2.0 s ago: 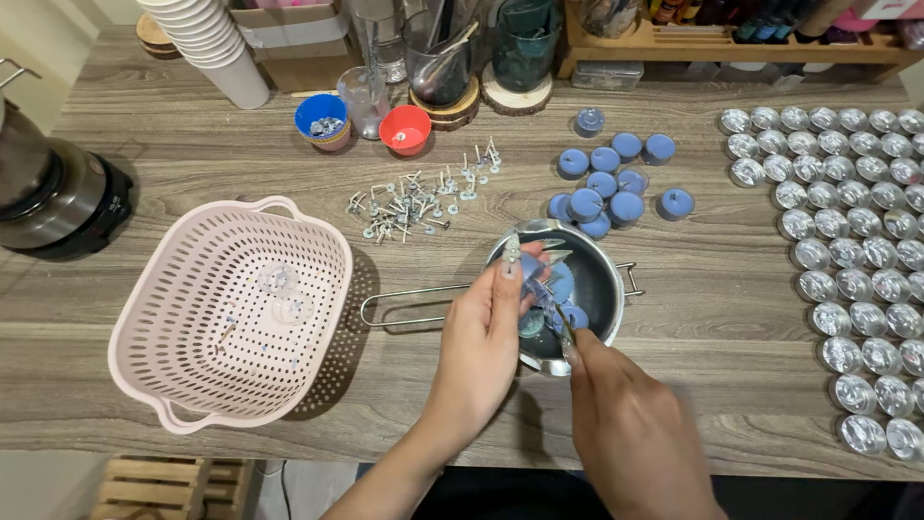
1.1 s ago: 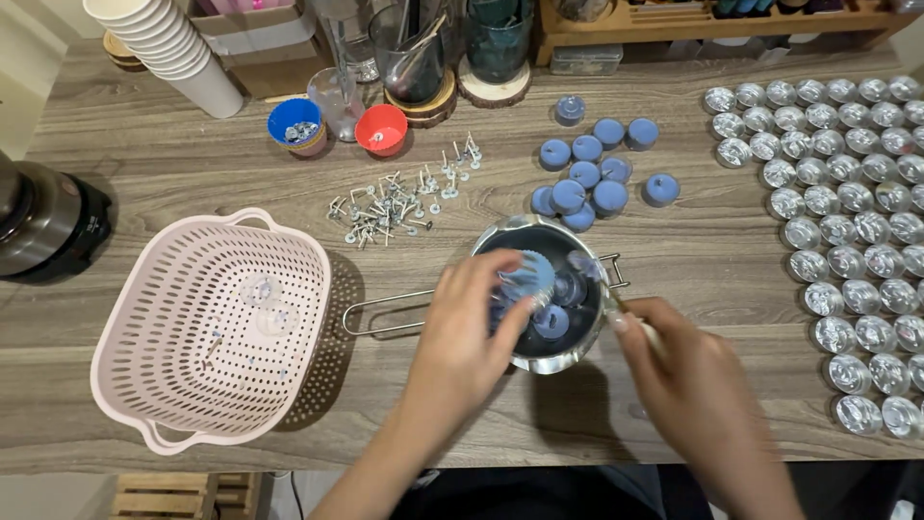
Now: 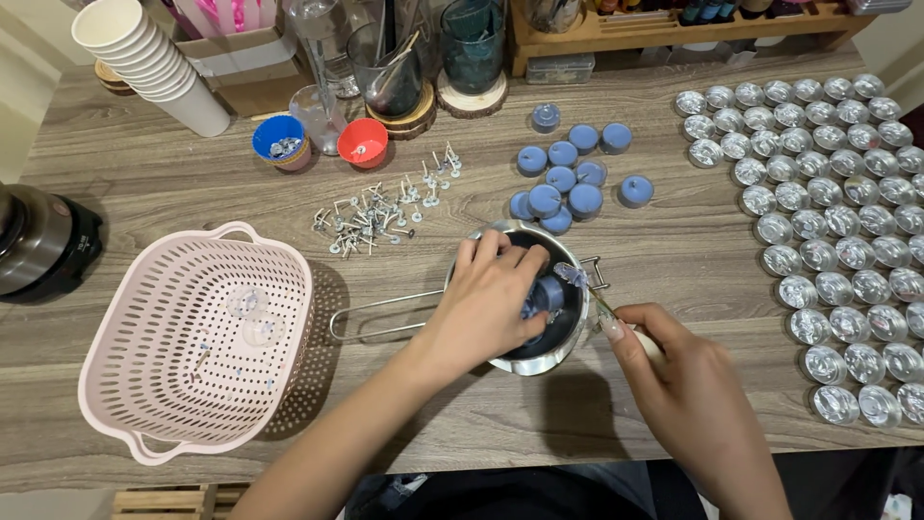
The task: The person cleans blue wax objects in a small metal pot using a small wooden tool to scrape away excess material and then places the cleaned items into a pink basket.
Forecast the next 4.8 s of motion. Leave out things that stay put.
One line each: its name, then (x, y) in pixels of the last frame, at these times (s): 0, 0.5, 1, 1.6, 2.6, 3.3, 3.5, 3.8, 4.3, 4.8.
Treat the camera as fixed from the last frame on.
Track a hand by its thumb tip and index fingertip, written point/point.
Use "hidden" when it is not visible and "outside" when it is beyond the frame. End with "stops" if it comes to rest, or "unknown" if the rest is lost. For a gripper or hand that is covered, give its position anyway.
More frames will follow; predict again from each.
small wooden-handled scraping tool: (606, 309) (607, 306) (574, 299) (562, 313) (528, 323) (531, 322) (532, 324) (530, 315) (523, 304) (524, 310)
blue wax tealight: (544, 295) (514, 282) (480, 251) (473, 277) (497, 275) (506, 274) (516, 272) (523, 277) (517, 266) (512, 270)
clear plastic tealight cup: (544, 295) (514, 282) (476, 256) (470, 280) (494, 274) (507, 273) (518, 270) (526, 275) (520, 266) (515, 270)
left hand: (543, 320)/(541, 258) (515, 310)/(508, 260) (444, 260)/(487, 259) (446, 250)/(495, 243) (478, 255)/(518, 253) (492, 253)/(529, 253) (502, 251)/(533, 244) (512, 252)/(536, 240) (507, 243)/(536, 239) (496, 246)/(533, 242)
right hand: (609, 328)/(618, 321) (611, 325)/(619, 323) (576, 318)/(583, 304) (561, 336)/(566, 320) (540, 357)/(540, 334) (529, 339)/(532, 337) (537, 338)/(533, 322) (532, 335)/(529, 328) (525, 323)/(525, 319) (527, 326)/(523, 310)

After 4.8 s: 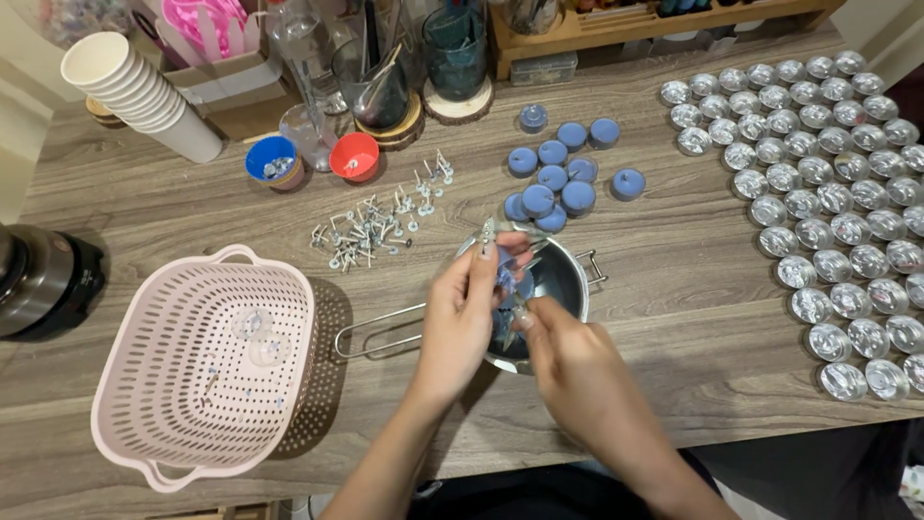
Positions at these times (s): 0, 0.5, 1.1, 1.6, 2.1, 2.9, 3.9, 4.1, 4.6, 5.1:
small wooden-handled scraping tool: (520, 308) (549, 313) (578, 307) (576, 298) (558, 295) (586, 289) (574, 300) (575, 299) (547, 308) (534, 314)
blue wax tealight: (505, 269) (506, 287) (530, 284) (537, 275) (515, 275) (490, 303) (492, 296) (492, 296) (492, 296) hidden
blue wax tealight: (537, 201) (537, 201) (537, 201) (537, 201) (537, 201) (537, 201) (536, 150) (487, 194) (475, 256) (488, 263)
clear plastic tealight cup: (502, 269) (499, 287) (483, 277) (411, 265) (261, 398) stops
clear plastic tealight cup: (537, 204) (537, 204) (537, 204) (537, 204) (537, 204) (537, 204) (536, 153) (487, 197) (474, 259) (485, 263)
left hand: (485, 246)/(523, 240) (505, 255)/(510, 264) (471, 233)/(493, 276) (390, 264)/(417, 249) (424, 317)/(408, 249) (498, 327)/(492, 259) (539, 160)/(519, 138) (477, 197)/(495, 186) (443, 253)/(472, 232) (469, 266)/(489, 245)
right hand: (523, 323)/(519, 308) (556, 336)/(550, 316) (597, 333)/(588, 304) (584, 317)/(584, 300) (554, 306)/(545, 286) (583, 306)/(595, 293) (572, 318)/(583, 305) (581, 314)/(588, 308) (545, 331)/(559, 318) (543, 337)/(552, 332)

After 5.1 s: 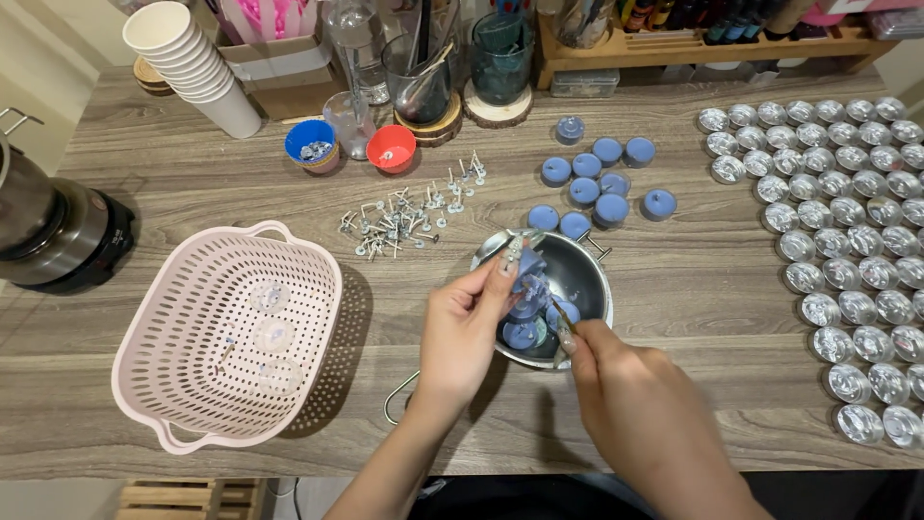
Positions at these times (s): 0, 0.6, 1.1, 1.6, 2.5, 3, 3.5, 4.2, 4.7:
small wooden-handled scraping tool: (564, 324) (565, 324) (569, 322) (570, 314) (598, 321) (595, 327) (589, 337) (570, 336) (583, 312)
blue wax tealight: (525, 267) (539, 269) (550, 273) (551, 271) (533, 296) (542, 294) (538, 297) (538, 297) (543, 284)
clear plastic tealight cup: (523, 267) (538, 269) (549, 272) (550, 271) (529, 296) (539, 294) (536, 296) (535, 297) (538, 281)
left hand: (507, 268)/(526, 250) (526, 272)/(528, 249) (539, 268)/(540, 250) (539, 268)/(541, 250) (529, 255)/(527, 275) (526, 257)/(560, 275) (521, 266)/(553, 254) (517, 274)/(549, 276) (525, 239)/(543, 261)
right hand: (572, 347)/(579, 344) (566, 343)/(570, 356) (575, 342)/(572, 352) (575, 323)/(566, 332) (613, 345)/(608, 310) (599, 340)/(596, 369) (589, 340)/(590, 380) (579, 339)/(569, 375) (588, 323)/(595, 312)

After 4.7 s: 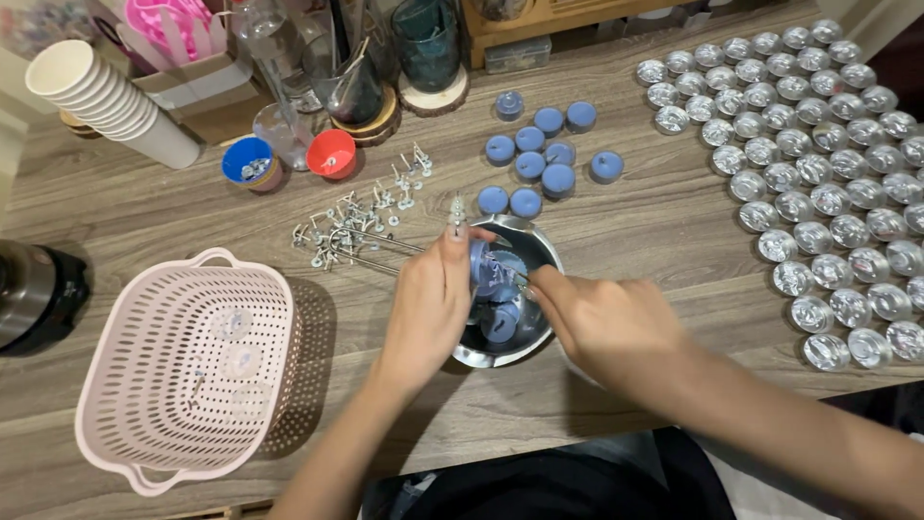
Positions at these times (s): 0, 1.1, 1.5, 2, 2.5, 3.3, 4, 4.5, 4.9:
small wooden-handled scraping tool: (533, 289) (543, 278) (558, 281) (567, 277) (566, 307) (566, 309) (568, 300) (563, 279) (529, 303)
blue wax tealight: (484, 269) (491, 276) (485, 280) (489, 324) (499, 327) stops
blue wax tealight: (492, 201) (492, 201) (492, 201) (492, 201) (492, 201) (492, 201) (489, 195) (455, 264) (477, 262)
clear plastic tealight cup: (476, 267) (232, 371) stops
clear plastic tealight cup: (492, 204) (492, 204) (492, 204) (492, 204) (492, 204) (492, 204) (489, 198) (454, 267) (474, 264)
left hand: (453, 227)/(485, 245) (417, 330)/(387, 263) (482, 316)/(471, 261) (477, 344)/(455, 267) (455, 315)/(437, 263) (462, 212)/(438, 192) (499, 198)/(486, 176) (431, 258)/(443, 243) (455, 264)/(479, 251)
right hand: (538, 299)/(546, 287) (541, 290)/(548, 276) (563, 301)/(564, 283) (569, 302)/(573, 269) (592, 339)/(595, 321) (581, 326)/(591, 306) (587, 321)/(586, 297) (581, 324)/(571, 283) (529, 322)/(540, 311)

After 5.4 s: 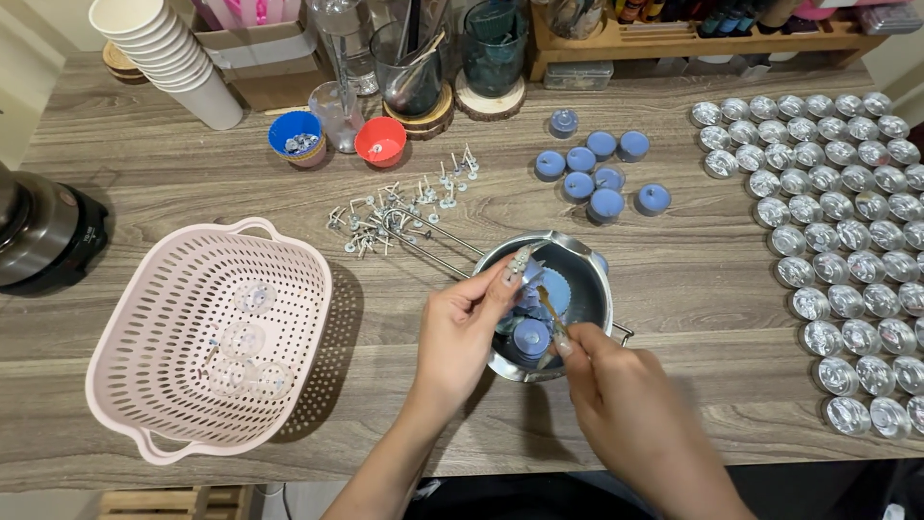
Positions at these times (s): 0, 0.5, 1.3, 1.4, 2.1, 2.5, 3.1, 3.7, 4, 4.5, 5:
small wooden-handled scraping tool: (556, 322) (547, 325) (570, 323) (579, 325) (580, 330) (584, 334) (596, 317) (604, 323) (595, 330) (569, 321) (581, 297)
blue wax tealight: (527, 276) (529, 281) (539, 289) (526, 292) (540, 299) (541, 309) (542, 302) (546, 280) (558, 299) (546, 294) (552, 284)
clear plastic tealight cup: (524, 276) (526, 281) (536, 289) (524, 292) (537, 299) (538, 309) (539, 301) (543, 280) (556, 299) (543, 294) (550, 284)
left hand: (512, 276)/(519, 256) (515, 277)/(518, 252) (531, 287)/(533, 248) (546, 296)/(548, 257) (539, 275)/(530, 286) (547, 293)/(544, 270) (539, 256)/(540, 284) (518, 237)/(566, 269) (535, 255)/(564, 277) (518, 255)/(547, 281) (543, 235)/(533, 276)
right hand: (567, 349)/(573, 338) (544, 334)/(554, 366) (574, 338)/(565, 346) (583, 341)/(575, 330) (607, 357)/(590, 318) (594, 353)/(586, 330) (642, 352)/(607, 305) (607, 339)/(609, 352) (591, 327)/(595, 369) (569, 330)/(565, 359) (590, 303)/(586, 298)

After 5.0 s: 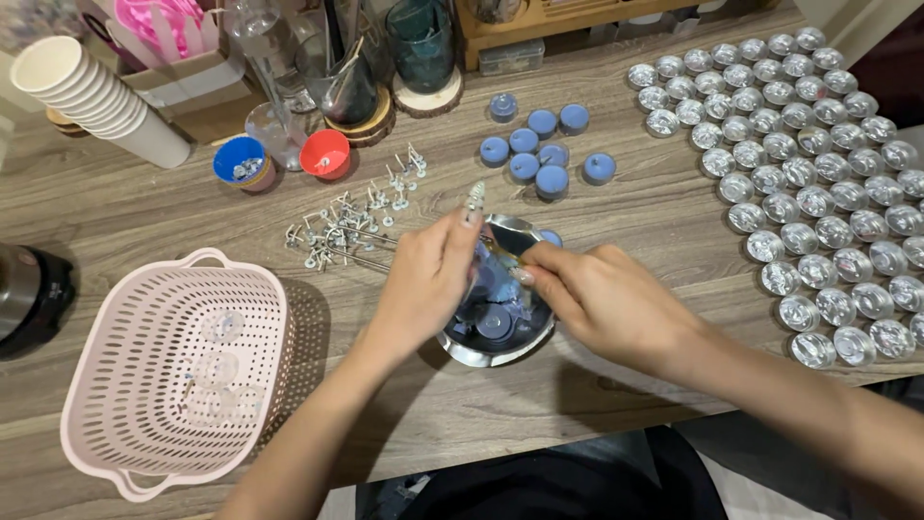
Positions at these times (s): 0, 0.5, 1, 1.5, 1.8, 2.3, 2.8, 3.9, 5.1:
small wooden-handled scraping tool: (520, 270) (534, 269) (527, 282) (508, 286) (510, 294) (518, 285) (518, 287) (536, 272) (561, 258)
blue wax tealight: (478, 261) (468, 249) (479, 260) (480, 272) (481, 272) (487, 269) (481, 272) (495, 263) (422, 259)
clear plastic tealight cup: (475, 261) (466, 249) (476, 260) (478, 271) (479, 272) (485, 270) (477, 273) (188, 348) (164, 414)
left hand: (469, 215)/(474, 257) (443, 205)/(473, 261) (452, 220)/(484, 249) (457, 238)/(482, 264) (463, 234)/(483, 259) (473, 231)/(483, 258) (475, 238)/(475, 298) (201, 370)/(189, 322) (447, 274)/(377, 198)
right hand: (526, 275)/(526, 271) (588, 301)/(559, 270) (539, 292)/(552, 328) (512, 291)/(524, 332) (521, 306)/(529, 318) (572, 325)/(555, 305) (571, 319)/(550, 285) (546, 279)/(562, 300) (572, 263)/(581, 266)

